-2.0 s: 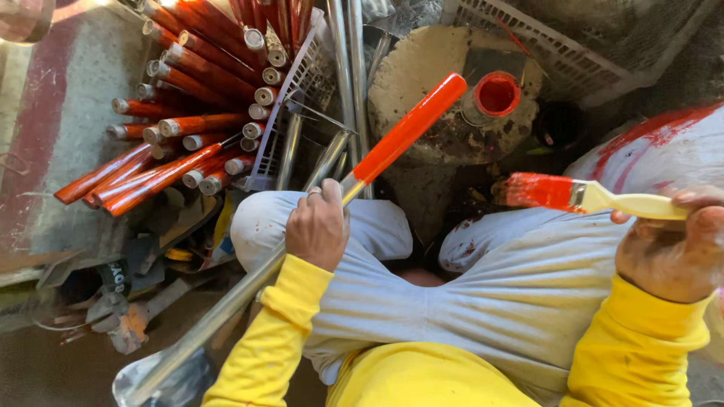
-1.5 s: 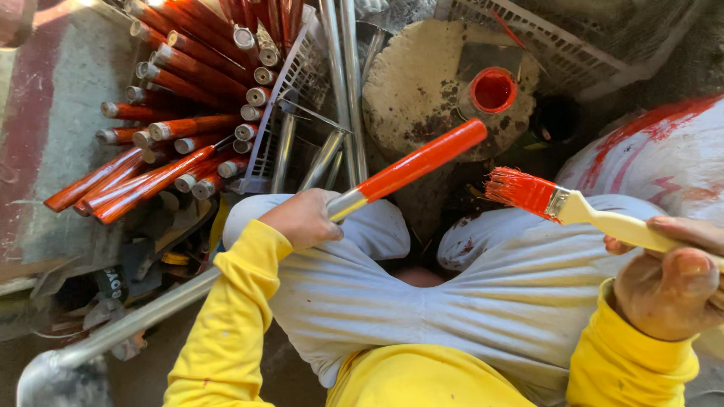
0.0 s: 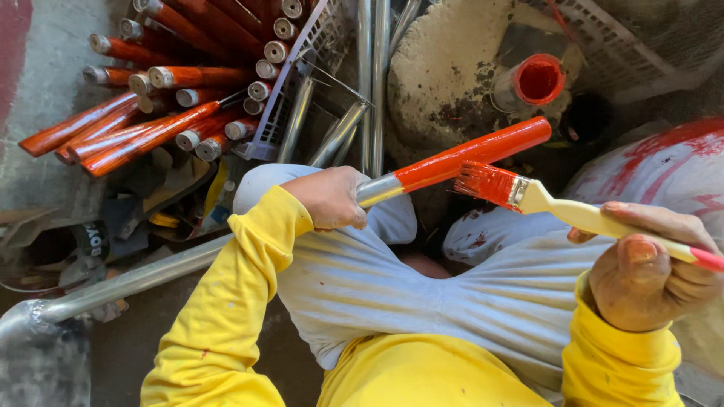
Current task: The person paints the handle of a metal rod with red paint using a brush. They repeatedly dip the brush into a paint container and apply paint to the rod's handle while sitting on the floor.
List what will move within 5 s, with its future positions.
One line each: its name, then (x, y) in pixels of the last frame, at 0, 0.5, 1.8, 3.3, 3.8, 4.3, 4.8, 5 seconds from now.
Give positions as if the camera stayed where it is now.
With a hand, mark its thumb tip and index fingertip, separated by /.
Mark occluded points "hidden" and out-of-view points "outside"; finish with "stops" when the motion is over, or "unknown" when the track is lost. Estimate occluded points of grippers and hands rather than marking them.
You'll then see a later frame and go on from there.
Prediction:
metal shovel with red handle: (277, 225) (272, 227) (280, 223) (302, 211) (305, 209) (303, 219) (297, 219) (295, 223)
paintbrush with cream handle: (577, 214) (568, 234) (501, 210) (481, 193) (487, 196) (510, 194) (644, 171) (638, 192)
left hand: (362, 224)/(358, 216) (359, 223)/(352, 217) (366, 219)/(358, 209) (366, 198)/(372, 184) (368, 199)/(362, 189) (364, 196)/(367, 185) (362, 196)/(359, 185) (363, 198)/(360, 183)
right hand: (647, 245)/(618, 228) (626, 250)/(600, 235) (518, 210)/(503, 212) (472, 174)/(471, 179) (451, 196)/(454, 194) (506, 204)/(495, 179) (681, 175)/(665, 152) outside/(690, 201)

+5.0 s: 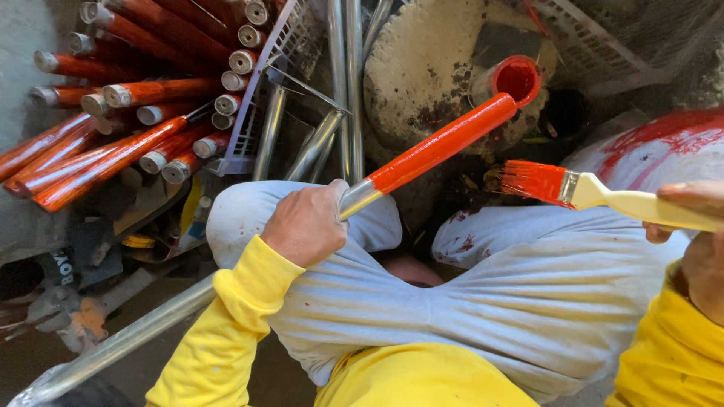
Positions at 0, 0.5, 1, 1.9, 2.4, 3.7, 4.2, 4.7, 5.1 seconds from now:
metal shovel with red handle: (271, 251) (275, 249) (276, 249) (274, 250) (275, 250) (281, 242) (289, 238) stops
paintbrush with cream handle: (617, 200) (594, 199) (574, 192) (567, 195) (548, 212) (497, 190) (495, 188) (482, 193) (481, 193)
right hand: outside/(666, 207) (687, 228)/(642, 211) (649, 218)/(614, 194) (625, 212)/(598, 196) (584, 205)/(567, 194) (518, 193)/(497, 187) (477, 169)/(477, 158) (471, 167)/(466, 157) (467, 168)/(465, 164)

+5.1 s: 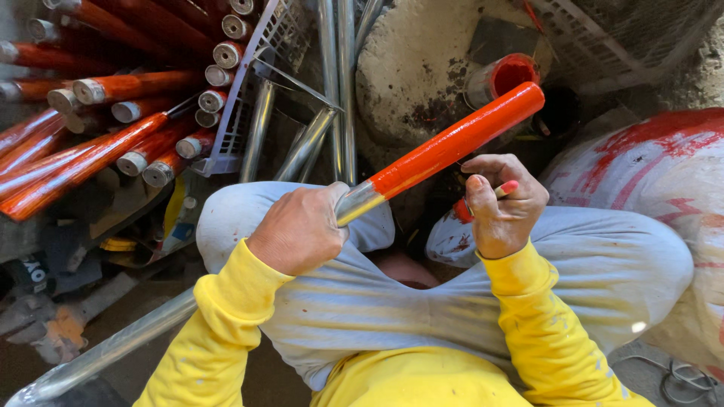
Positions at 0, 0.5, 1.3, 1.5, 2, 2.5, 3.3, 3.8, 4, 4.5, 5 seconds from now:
metal shovel with red handle: (285, 246) (282, 244) (291, 238) (292, 240) (291, 242) (290, 242) (289, 230) (285, 232) (281, 233) stops
paintbrush with cream handle: (486, 199) (489, 201) (469, 187) (467, 189) (460, 189) (457, 192) (461, 191) (459, 195) (466, 193) (463, 193) (496, 175)
left hand: (340, 225)/(343, 210) (332, 206)/(329, 198) (336, 213)/(331, 195) (334, 212)/(328, 198) (333, 211)/(329, 200) (332, 211)/(328, 197) (327, 201)/(325, 185) (328, 201)/(322, 187) (328, 198)/(321, 189) (332, 196)/(322, 188) (335, 213)/(326, 205)
right hand: (472, 174)/(470, 168) (482, 174)/(479, 174) (457, 158)/(447, 150) (462, 155)/(448, 151) (451, 154)/(443, 156) (451, 157)/(446, 162) (459, 160)/(456, 161) (503, 160)/(468, 169) (490, 158)/(471, 164) (436, 185)/(437, 180) (507, 177)/(487, 153)

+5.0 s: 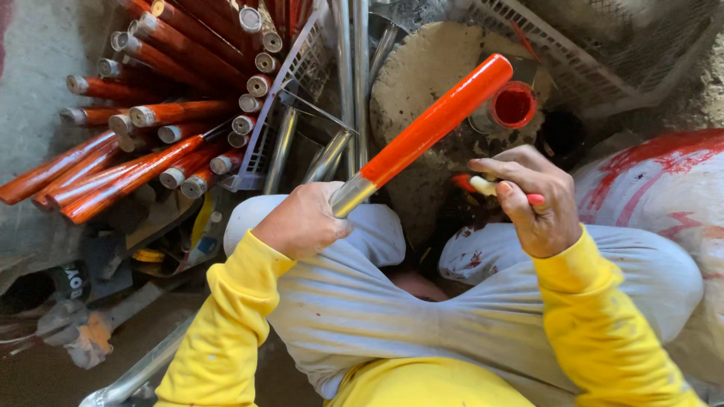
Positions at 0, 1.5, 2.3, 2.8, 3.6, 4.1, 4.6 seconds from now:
metal shovel with red handle: (296, 242) (301, 240) (309, 250) (306, 253) (320, 252) (317, 254) (322, 248)
paintbrush with cream handle: (494, 189) (646, 180) (636, 176) (624, 191) (648, 179) (648, 179) (632, 165)
left hand: (349, 224)/(341, 217) (354, 250)/(346, 236) (355, 224)/(349, 216) (353, 227)/(350, 217) (356, 234)/(348, 225) (368, 235)/(367, 216) (367, 241)/(363, 222)
right hand: (504, 190)/(486, 169) outside/(684, 210) (722, 229)/(682, 210) (709, 240)/(675, 224) (713, 241)/(686, 223) (708, 245)/(683, 240) (683, 254)/(665, 253)

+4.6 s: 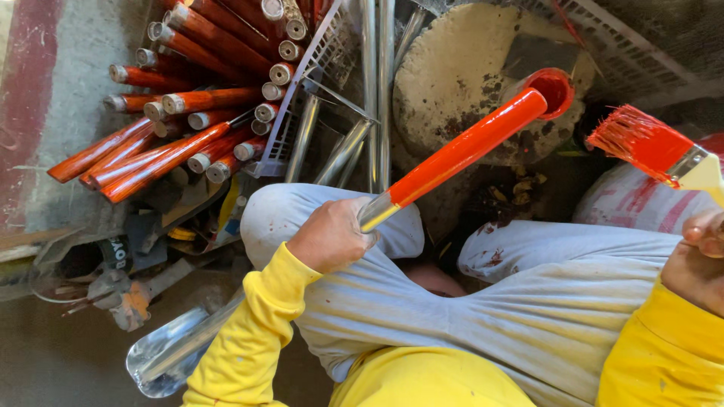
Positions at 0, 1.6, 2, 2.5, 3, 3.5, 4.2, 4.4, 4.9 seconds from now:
metal shovel with red handle: (334, 241) (290, 265) (292, 276) (292, 273) (285, 281) (294, 279) (298, 278) (298, 278) (304, 274)
paintbrush with cream handle: (684, 164) (708, 181) (704, 181) (693, 168) (682, 156) (692, 162) (714, 173) (695, 191) (675, 213)
left hand: (378, 236)/(375, 217) (346, 223)/(341, 208) (356, 240)/(355, 211) (361, 245)/(359, 219) (357, 245)/(356, 223) (364, 255)/(360, 231) (363, 261)/(366, 234) (360, 262)/(365, 237) (335, 252)/(338, 239)

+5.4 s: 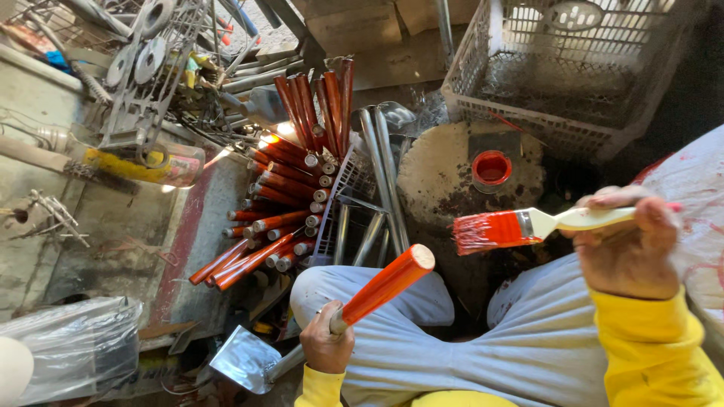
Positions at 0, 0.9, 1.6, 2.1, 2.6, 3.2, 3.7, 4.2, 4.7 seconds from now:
metal shovel with red handle: (317, 339) (325, 330) (325, 332) (333, 329) (333, 328) (329, 337) (325, 337) stops
paintbrush with cream handle: (557, 223) (457, 242) (482, 208) (502, 203) (486, 201) (568, 177) (496, 190) (501, 151) (478, 204)
right hand: (658, 205)/(606, 212) (437, 259)/(425, 245) (456, 216)/(459, 211) (477, 189)/(464, 196) (470, 208)/(458, 197) (671, 160)/(621, 171) (545, 171)/(521, 174) (559, 142)/(528, 147) (519, 184)/(497, 188)

